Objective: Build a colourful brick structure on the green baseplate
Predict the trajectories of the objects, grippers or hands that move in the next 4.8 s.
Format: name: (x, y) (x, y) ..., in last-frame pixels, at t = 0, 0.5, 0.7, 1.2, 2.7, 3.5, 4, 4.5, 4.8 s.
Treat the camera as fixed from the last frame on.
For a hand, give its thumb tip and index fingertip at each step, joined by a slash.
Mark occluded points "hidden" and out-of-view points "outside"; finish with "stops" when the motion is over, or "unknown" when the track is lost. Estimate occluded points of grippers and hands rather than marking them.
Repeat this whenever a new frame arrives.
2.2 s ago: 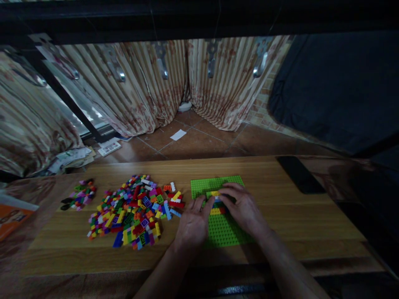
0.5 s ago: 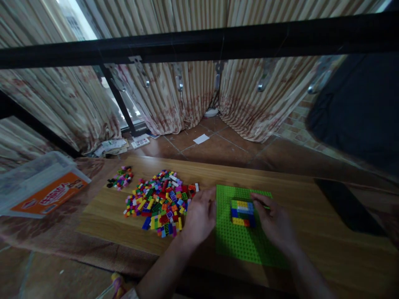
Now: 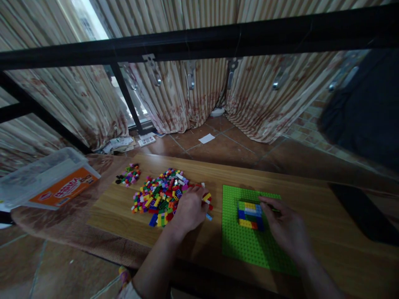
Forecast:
long red brick: hidden hidden hidden (203, 200) (249, 211) stops
left hand: (204, 204)/(210, 196) (204, 205)/(207, 204) (195, 196)/(202, 196) (194, 204)/(203, 197) (237, 206)/(240, 201) (240, 222)/(247, 210) (237, 226)/(245, 211) (238, 227)/(244, 211) (237, 229)/(244, 211)
right hand: (263, 204)/(258, 200) (264, 205)/(259, 201) (265, 204)/(260, 201) (262, 205)/(257, 202) (258, 213)/(253, 216) (254, 212)/(250, 216) (265, 205)/(262, 204) (256, 209)/(257, 205) (257, 209)/(256, 206)

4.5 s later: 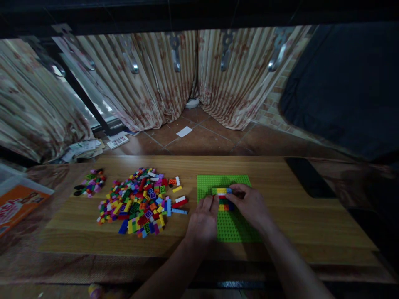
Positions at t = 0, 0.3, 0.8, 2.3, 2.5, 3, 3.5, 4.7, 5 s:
long light blue brick: (180, 211) (180, 211) (180, 211) (230, 196) (229, 197) (183, 220) (177, 216) (181, 216) (181, 216)
narrow white brick: (180, 199) (180, 199) (180, 199) (180, 199) (180, 199) (180, 199) hidden hidden (195, 201)
left hand: (212, 214)/(218, 197) (213, 216)/(218, 197) (180, 190)/(183, 180) (174, 189)/(179, 183) (174, 188)/(178, 182) (175, 201)/(184, 200) (180, 201)/(183, 204) (181, 198)/(183, 201) (195, 201)/(196, 201)
right hand: (227, 194)/(228, 190) (227, 193)/(228, 191) (239, 183)/(236, 183) (234, 203)/(233, 195) (233, 202)/(232, 195) (194, 222)/(185, 220) (191, 222)/(181, 223) (200, 215)/(192, 215) (204, 211)/(197, 203)

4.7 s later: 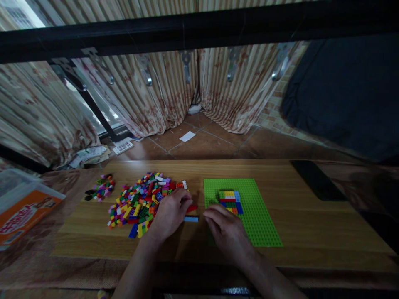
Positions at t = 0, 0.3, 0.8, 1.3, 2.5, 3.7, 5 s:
narrow white brick: hidden (204, 203) (213, 211) (205, 211) (191, 207) stops
left hand: (190, 201)/(191, 204) (204, 204)/(205, 204) (211, 208)/(215, 207) (202, 205)/(205, 201) (194, 195)/(196, 193) (218, 207)/(225, 202) (205, 201)/(213, 193)
right hand: (209, 218)/(201, 218) (213, 213)/(206, 206) (213, 214)/(209, 214) (209, 216)/(203, 208) (218, 208)/(211, 202) (243, 201)/(239, 200) (251, 190)/(248, 190)

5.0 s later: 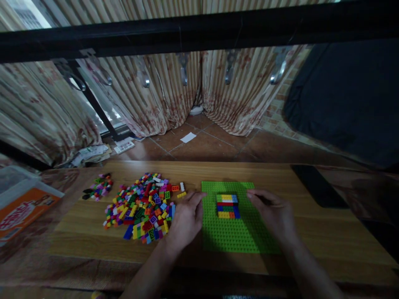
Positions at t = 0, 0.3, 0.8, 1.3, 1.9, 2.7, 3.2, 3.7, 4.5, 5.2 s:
long red brick: (188, 210) (188, 210) (188, 210) (185, 206) (179, 203) (218, 207) (228, 205) stops
left hand: (201, 204)/(209, 196) (185, 208)/(194, 206) (182, 214)/(192, 214) (180, 211)/(190, 207) (181, 207)/(186, 207) (209, 212)/(212, 197) (212, 213)/(218, 202) (212, 213)/(219, 202) (210, 220)/(222, 206) (215, 220)/(221, 206)
right hand: (248, 195)/(246, 194) (245, 193)/(244, 193) (239, 194)/(238, 193) (236, 196)/(235, 195) (231, 197)/(232, 195) (227, 209)/(223, 206) (240, 207)/(237, 206) (232, 208)/(228, 207) (233, 206)/(231, 206) (231, 202)/(234, 205)

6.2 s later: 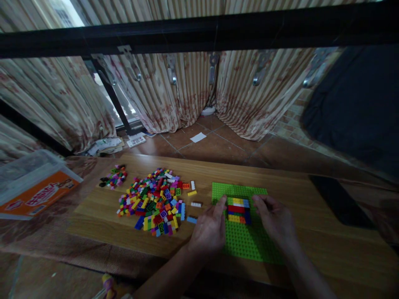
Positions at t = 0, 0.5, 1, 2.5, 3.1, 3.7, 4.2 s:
narrow white brick: (196, 204) (196, 204) hidden (225, 217) (236, 218) (232, 214) (255, 209)
left hand: (223, 217)/(226, 197) (227, 231)/(232, 202) (201, 206)/(208, 191) (226, 218)/(228, 216) (225, 218)/(229, 211) (225, 221)/(233, 216) (226, 220)/(232, 215)
right hand: (255, 197)/(251, 202) (247, 204)/(246, 202) (247, 204)/(248, 202) (224, 225)/(220, 211) (238, 224)/(232, 214) (234, 220)/(228, 211) (256, 214)/(254, 205)

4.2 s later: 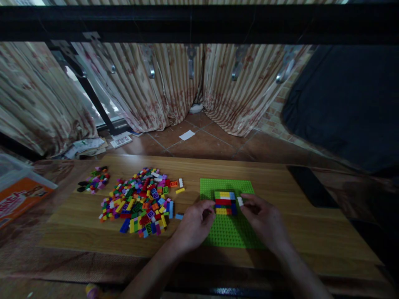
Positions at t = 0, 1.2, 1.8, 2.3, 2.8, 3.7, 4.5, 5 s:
narrow white brick: (240, 201) (233, 206) stops
small white brick: (181, 183) (181, 183) (181, 183) (181, 183) (181, 183) (182, 184) (229, 207) (238, 205)
left hand: (213, 215)/(219, 208) (213, 214)/(219, 211) (213, 216)/(220, 214) (213, 216)/(219, 215) (189, 195)/(194, 190) (181, 185)/(187, 180) (227, 206)/(229, 199) (214, 208)/(219, 199)
right hand: (241, 206)/(239, 198) (232, 210)/(233, 206) (232, 212)/(232, 205) (231, 213)/(230, 205) (248, 195)/(245, 194) (244, 195)/(240, 194) (233, 212)/(227, 203) (239, 208)/(238, 207)

